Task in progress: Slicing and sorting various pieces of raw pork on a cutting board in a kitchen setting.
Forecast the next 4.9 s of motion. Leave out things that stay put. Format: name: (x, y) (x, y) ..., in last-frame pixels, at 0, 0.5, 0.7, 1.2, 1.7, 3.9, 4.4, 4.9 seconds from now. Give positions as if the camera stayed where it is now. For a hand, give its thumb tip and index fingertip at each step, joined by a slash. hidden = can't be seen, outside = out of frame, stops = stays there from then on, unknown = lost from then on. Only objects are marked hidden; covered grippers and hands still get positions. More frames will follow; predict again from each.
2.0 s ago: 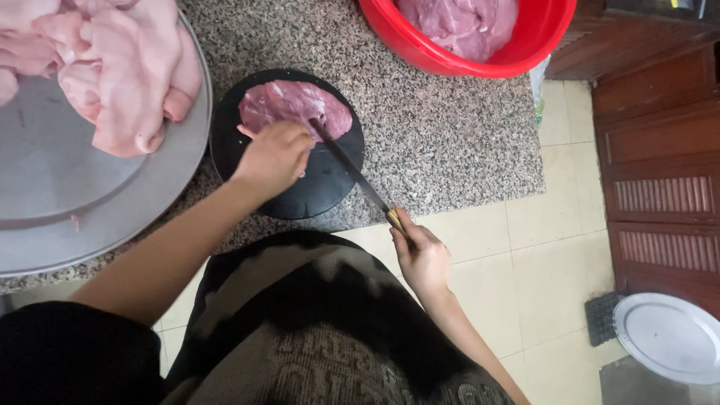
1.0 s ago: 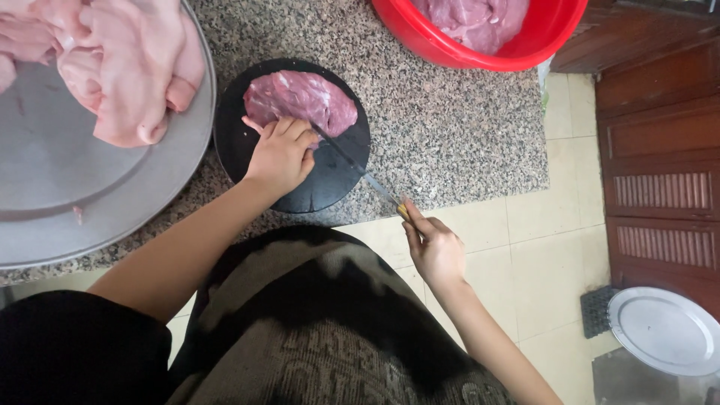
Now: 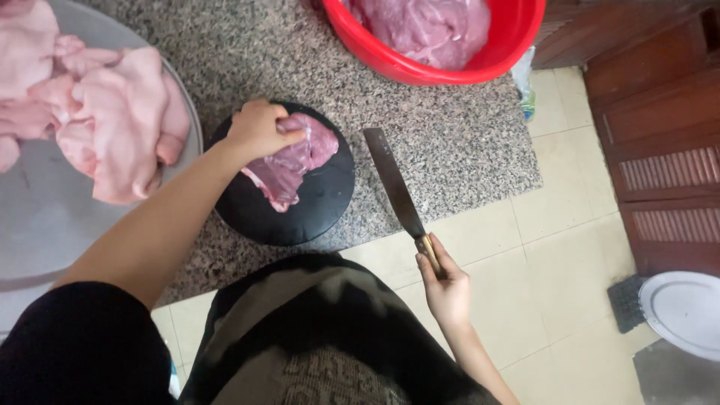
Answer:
knife with wooden handle: (402, 200) (440, 216) (469, 222) (424, 178) (358, 108) (336, 157) hidden hidden
slab of lean pork: (290, 158) (369, 149) (474, 53) (457, 20) stops
left hand: (301, 138)/(281, 127) (414, 125)/(417, 112) outside (235, 62)/(240, 51) (47, 191)/(42, 181) unknown
right hand: (418, 259)/(430, 236) (433, 271)/(450, 255) (453, 272)/(470, 260) (429, 243)/(444, 218) (428, 129)/(397, 100) (400, 188)/(400, 180) (553, 243)/(542, 235) (643, 274)/(630, 269)

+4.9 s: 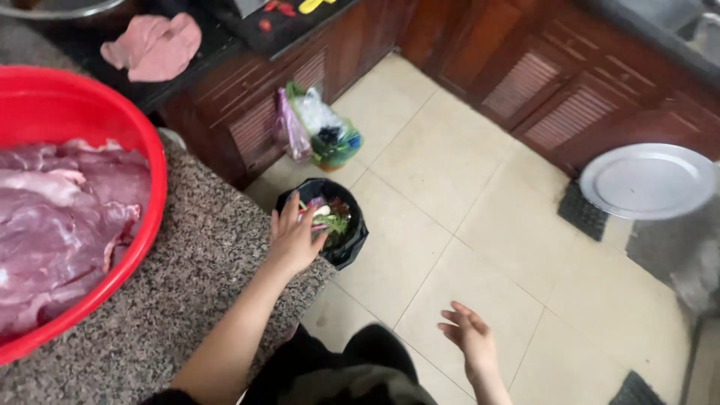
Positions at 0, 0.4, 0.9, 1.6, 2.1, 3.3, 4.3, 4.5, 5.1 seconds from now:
blue plastic colander: hidden hidden hidden hidden (236, 205) (275, 180) (286, 73) (291, 180) (276, 206)
left hand: (324, 235)/(313, 204) (272, 176)/(246, 161) (249, 202)/(219, 194) (251, 204)/(225, 203) (249, 216)/(223, 213) (255, 204)/(229, 205) (284, 298)/(267, 312) (291, 347)/(275, 370) outside
right hand: (461, 314)/(453, 305) (402, 214)/(396, 212) (333, 183)/(328, 187) (262, 230)/(260, 228) (261, 219)/(253, 202) (322, 177)/(321, 183) (333, 25)/(332, 40) (285, 114)/(287, 132) (267, 139)/(268, 152)

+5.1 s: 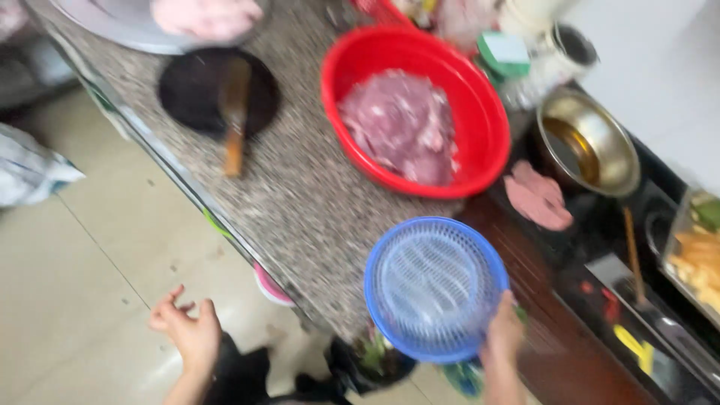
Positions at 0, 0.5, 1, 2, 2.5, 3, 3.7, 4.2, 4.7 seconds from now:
knife with wooden handle: (234, 113) (234, 113) (234, 113) (231, 82) (217, 104) (230, 104) (225, 103) (229, 109) (224, 129)
blue plastic colander: (436, 289) (198, 106) outside outside stops
long strip of pork skin: (205, 16) (205, 16) (205, 16) (205, 16) (230, 9) outside outside outside outside
left hand: (203, 300)/(178, 285) (20, 237)/outside outside outside outside outside outside unknown
right hand: (510, 293)/(492, 292) (207, 165)/(235, 137) (200, 18)/outside (193, 60)/(210, 57) (148, 81)/(161, 82) (150, 79)/(162, 75) (152, 89)/(165, 86) (155, 96)/(168, 95) (153, 108)/(166, 108)

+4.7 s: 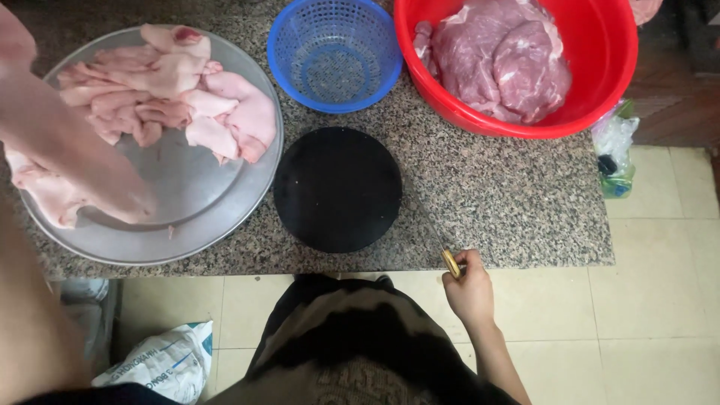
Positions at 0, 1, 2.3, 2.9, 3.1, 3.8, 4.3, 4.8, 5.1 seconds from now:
knife with wooden handle: (431, 225) (392, 224) (381, 254) (368, 212) (362, 212) (365, 204) (338, 158) (378, 233) (393, 247)
long strip of pork skin: (62, 141) (282, 166) (288, 170) (297, 181) (296, 188) (291, 188) (286, 193) (258, 191) (137, 177)
left hand: (78, 91)/(67, 77) (278, 181)/(282, 165) (352, 139)/(354, 133) (305, 168)/(289, 173) (297, 182)/(282, 188) (294, 178)/(280, 180) (292, 184)/(277, 186) (251, 170)/(242, 173) (127, 128)/(131, 116)
right hand: (447, 274)/(456, 263) (413, 281)/(416, 271) (378, 308)/(390, 300) (374, 260)/(386, 241) (371, 261)/(382, 241) (383, 259)/(388, 231) (354, 206)/(358, 180) (391, 285)/(396, 255) (401, 302)/(410, 276)

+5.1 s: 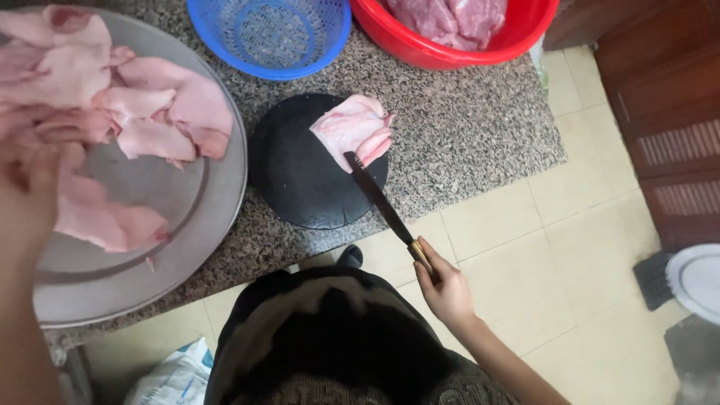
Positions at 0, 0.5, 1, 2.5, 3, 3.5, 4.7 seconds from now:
knife with wooden handle: (389, 214) (436, 231) (462, 247) (415, 216) (386, 233) (451, 201) (396, 180)
long strip of pork skin: (90, 208) (88, 185) stops
short piece of fatty pork skin: (353, 130) (365, 134) (368, 135) (345, 142) (363, 117) (387, 98) (320, 142)
left hand: (63, 153)/(60, 137) (333, 125)/(325, 107) (369, 101)/(356, 96) (333, 131)/(297, 107) (349, 102)/(325, 65) (355, 93)/(327, 43) (257, 111)/(239, 105)
right hand: (415, 266)/(418, 239) (433, 291)/(448, 268) (451, 302)/(467, 283) (431, 272)/(436, 247) (419, 282)/(412, 254) (455, 241)/(454, 219) (403, 241)/(412, 216)

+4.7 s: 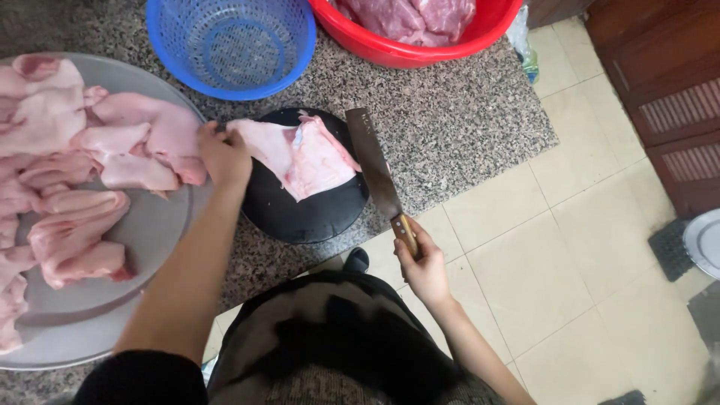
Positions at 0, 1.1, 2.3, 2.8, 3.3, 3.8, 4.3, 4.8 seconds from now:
knife with wooden handle: (381, 183) (374, 159) (349, 145) (365, 175) (333, 130) (357, 179) (414, 227) (393, 161)
short piece of fatty pork skin: (302, 155) (297, 144) (292, 144) (288, 144) (286, 141) (289, 149) (300, 151) (303, 146)
left hand: (237, 132)/(218, 127) (325, 155)/(309, 121) (335, 156)/(307, 129) (331, 155)/(307, 126) (328, 156)/(309, 126) (331, 155)/(309, 126) (313, 165)/(299, 130) (331, 164)/(322, 149)
right hand: (395, 244)/(402, 217) (411, 211)/(409, 180) (385, 195)/(383, 166) (396, 221)/(395, 193) (365, 177)/(360, 152) (388, 225)/(384, 196) (458, 261)/(447, 231) (427, 219)/(429, 189)

